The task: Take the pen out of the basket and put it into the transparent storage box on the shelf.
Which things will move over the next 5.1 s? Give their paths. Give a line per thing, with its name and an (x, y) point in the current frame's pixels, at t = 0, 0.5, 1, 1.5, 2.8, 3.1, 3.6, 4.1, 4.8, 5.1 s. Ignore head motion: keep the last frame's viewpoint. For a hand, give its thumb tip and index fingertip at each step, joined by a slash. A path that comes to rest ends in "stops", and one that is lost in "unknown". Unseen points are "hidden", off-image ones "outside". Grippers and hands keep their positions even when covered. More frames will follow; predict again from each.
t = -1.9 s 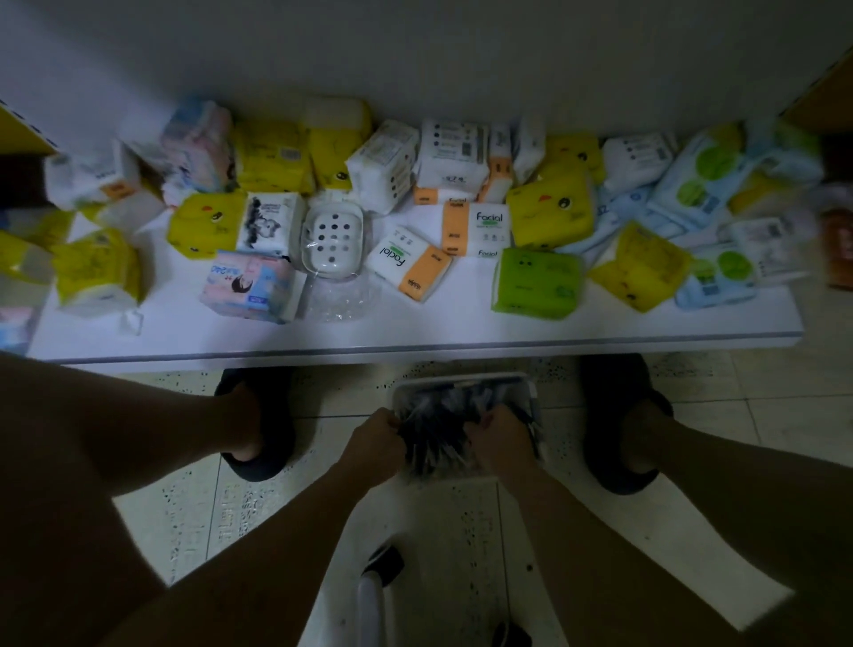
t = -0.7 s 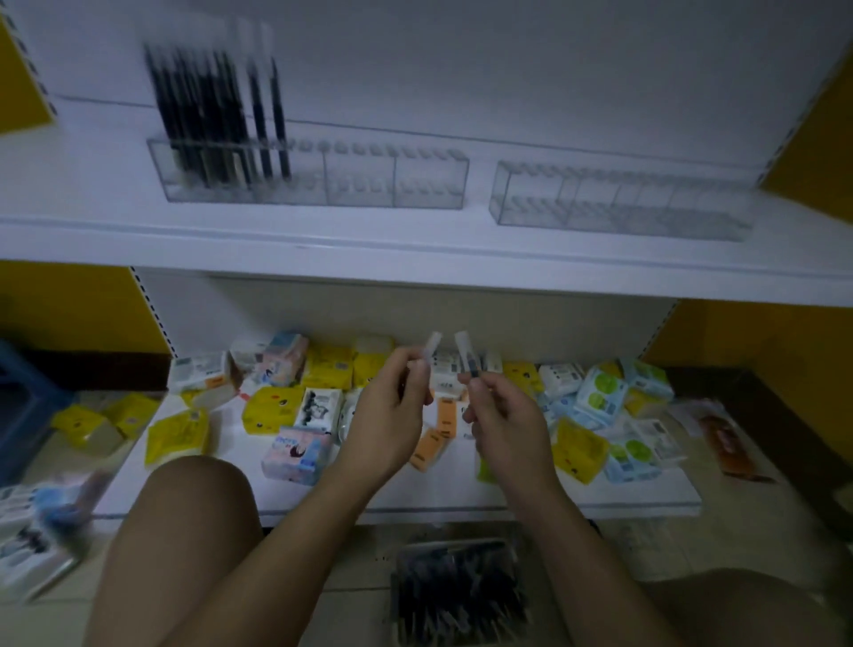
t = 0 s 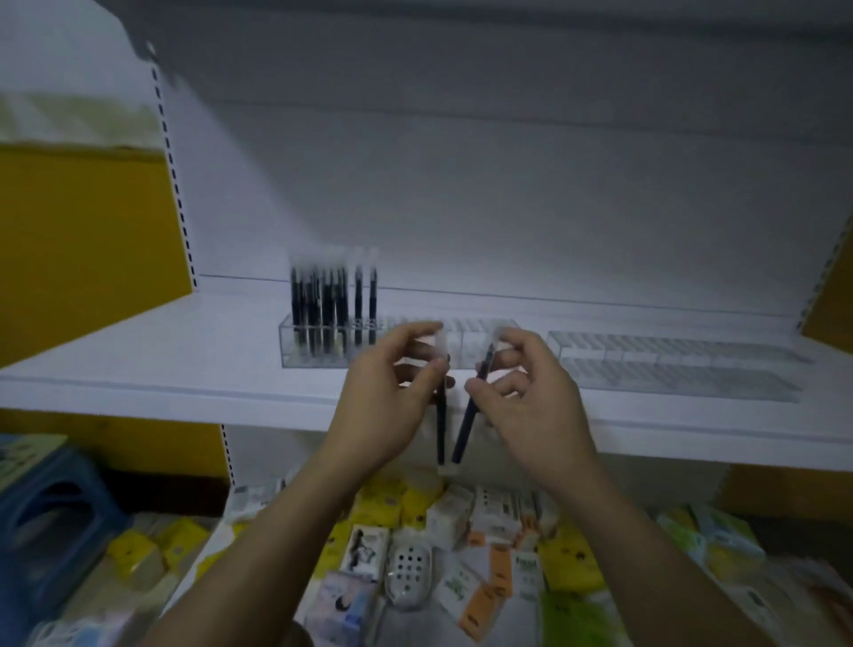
black pen with clear cap: (441, 400) (360, 278) (349, 273) (355, 300) hidden hidden hidden hidden hidden hidden
black pen with clear cap: (472, 404) (396, 283) (371, 279) (368, 297) hidden hidden hidden hidden hidden hidden
left hand: (445, 355)/(445, 327) (370, 241)/(362, 209) (359, 232)/(357, 209) (361, 263)/(359, 242) outside/(522, 645) outside outside outside outside outside
right hand: (466, 374)/(483, 330) (397, 247)/(410, 200) (376, 240)/(381, 203) (371, 306)/(365, 234) outside outside outside outside outside outside

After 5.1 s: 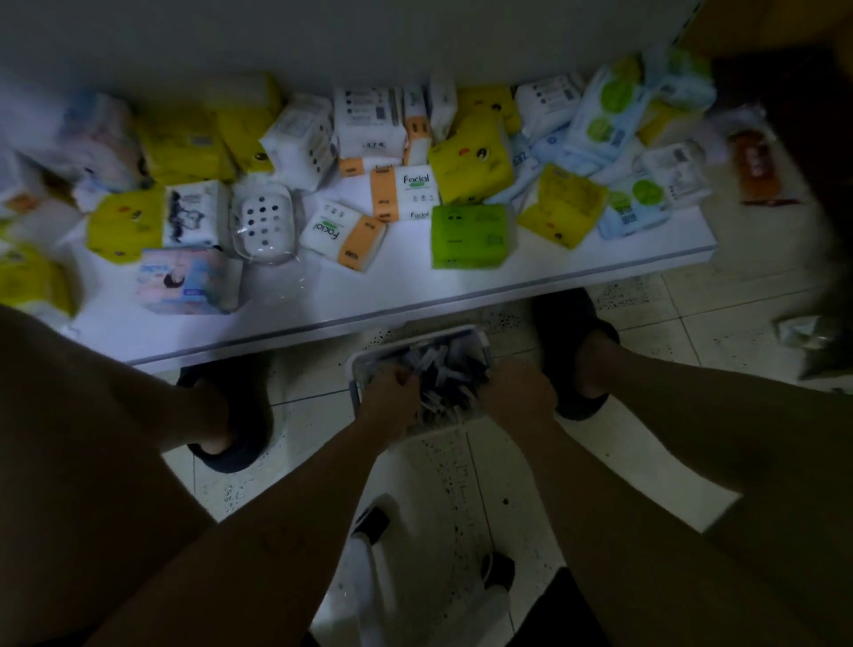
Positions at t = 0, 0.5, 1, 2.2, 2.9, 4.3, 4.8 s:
black pen with clear cap: hidden (456, 301) outside hidden hidden hidden hidden
left hand: (412, 381)/(419, 387) (370, 280)/(383, 277) unknown
right hand: (489, 383)/(497, 389) (474, 328)/(451, 330) outside unknown

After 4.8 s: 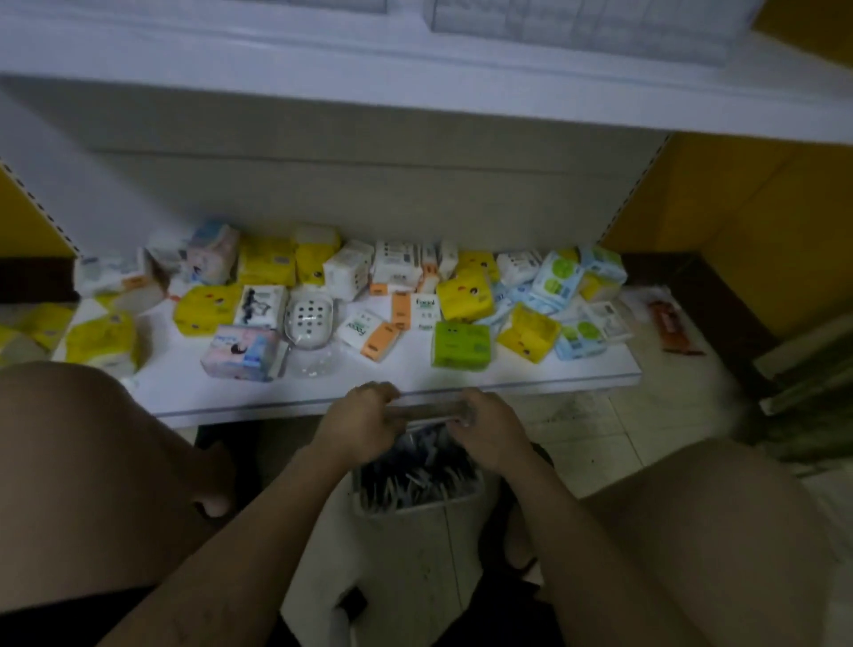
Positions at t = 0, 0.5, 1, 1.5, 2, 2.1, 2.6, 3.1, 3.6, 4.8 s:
black pen with clear cap: hidden hidden hidden hidden hidden hidden (361, 434) (363, 339) (305, 165) outside
black pen with clear cap: hidden hidden hidden hidden hidden hidden hidden (408, 348) (363, 214) outside
left hand: (406, 423)/(403, 401) (402, 489)/(392, 494) (403, 499)/(401, 497) (403, 483)/(400, 483) (362, 468)/(360, 468) (357, 470)/(360, 468) (367, 427)/(371, 427) (357, 335)/(366, 339) (291, 122)/(303, 149) outside
right hand: (444, 420)/(453, 395) (460, 473)/(462, 479) (428, 485)/(434, 494) (419, 483)/(414, 476) (404, 488)/(397, 464) (406, 488)/(402, 464) (408, 444)/(419, 447) (418, 372)/(405, 372) (360, 234)/(344, 232) outside

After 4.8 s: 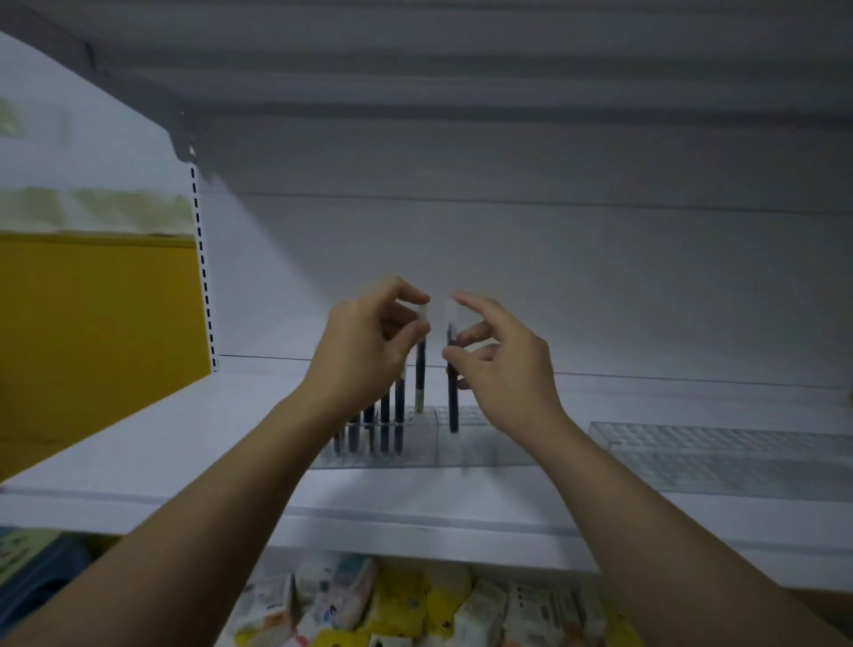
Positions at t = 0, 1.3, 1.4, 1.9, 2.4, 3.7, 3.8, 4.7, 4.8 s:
black pen with clear cap: (421, 358) (414, 388) stops
black pen with clear cap: (452, 370) (427, 389) stops
left hand: (428, 319)/(429, 302) (421, 322)/(421, 325) (421, 328)/(422, 321) (573, 484)/(564, 448) outside outside outside outside outside
right hand: (445, 347)/(455, 287) (446, 378)/(437, 325) (456, 381)/(450, 326) (589, 504)/(584, 439) outside unknown

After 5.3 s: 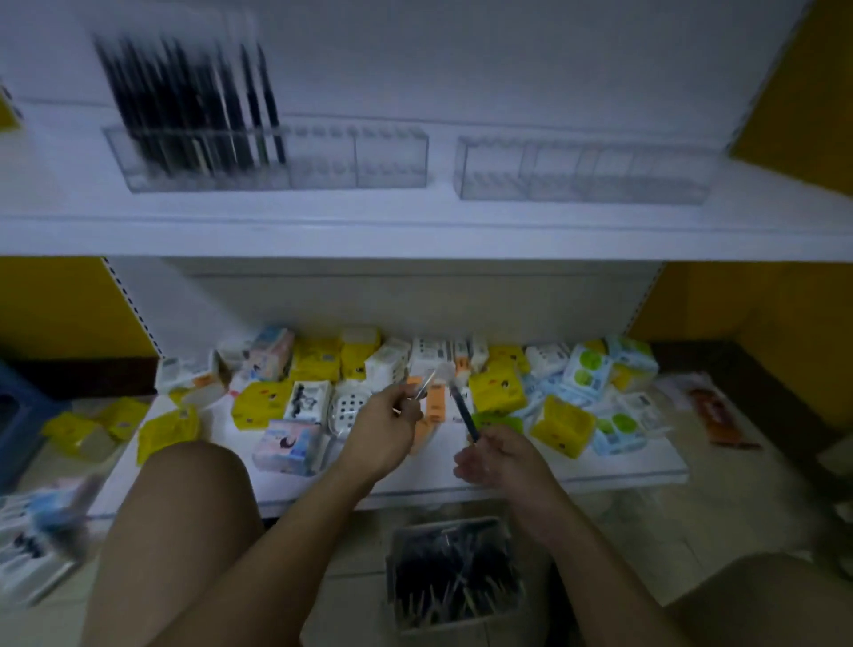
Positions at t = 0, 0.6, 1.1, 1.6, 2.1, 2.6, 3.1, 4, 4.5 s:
black pen with clear cap: (420, 391) (372, 245) (266, 62) (222, 6) (233, 73) hidden hidden hidden hidden
black pen with clear cap: (465, 414) (425, 235) (319, 56) (270, 33) (252, 33) (254, 77) (246, 65) hidden hidden
left hand: (414, 395)/(425, 402) (384, 214)/(382, 188) (267, 13)/outside outside (233, 2)/outside outside (225, 1)/outside (472, 403)/(471, 367) (436, 535)/(437, 511)
right hand: (477, 439)/(467, 443) (423, 267)/(409, 250) (321, 65)/(300, 69) outside outside (246, 87)/outside (259, 88)/outside (494, 409)/(498, 368) (480, 548)/(487, 510)

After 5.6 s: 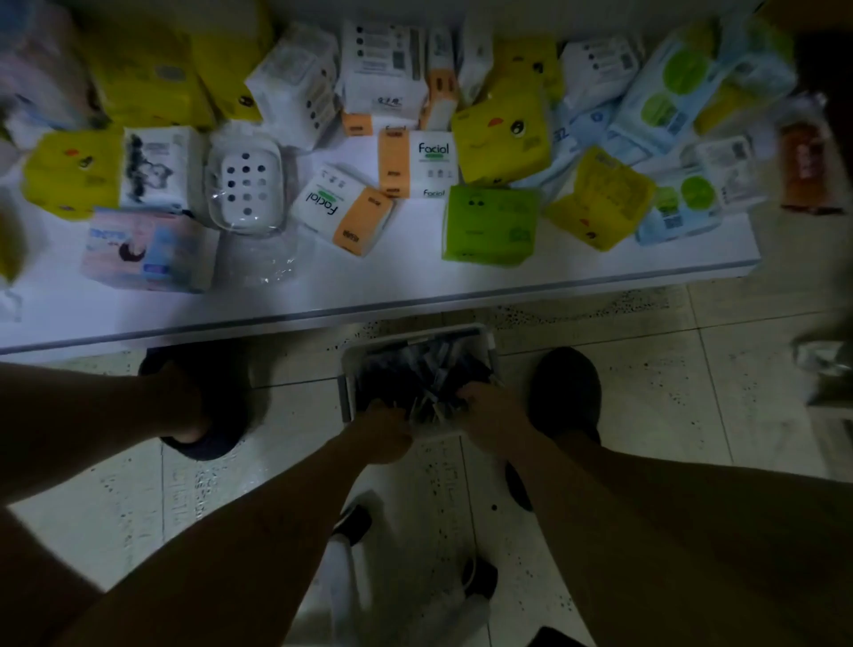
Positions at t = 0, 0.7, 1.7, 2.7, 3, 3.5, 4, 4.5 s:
left hand: (407, 431)/(403, 417) (428, 399)/(420, 400) (358, 392)/(378, 377) unknown
right hand: (455, 407)/(457, 402) (483, 410)/(481, 402) (496, 379)/(486, 400) unknown

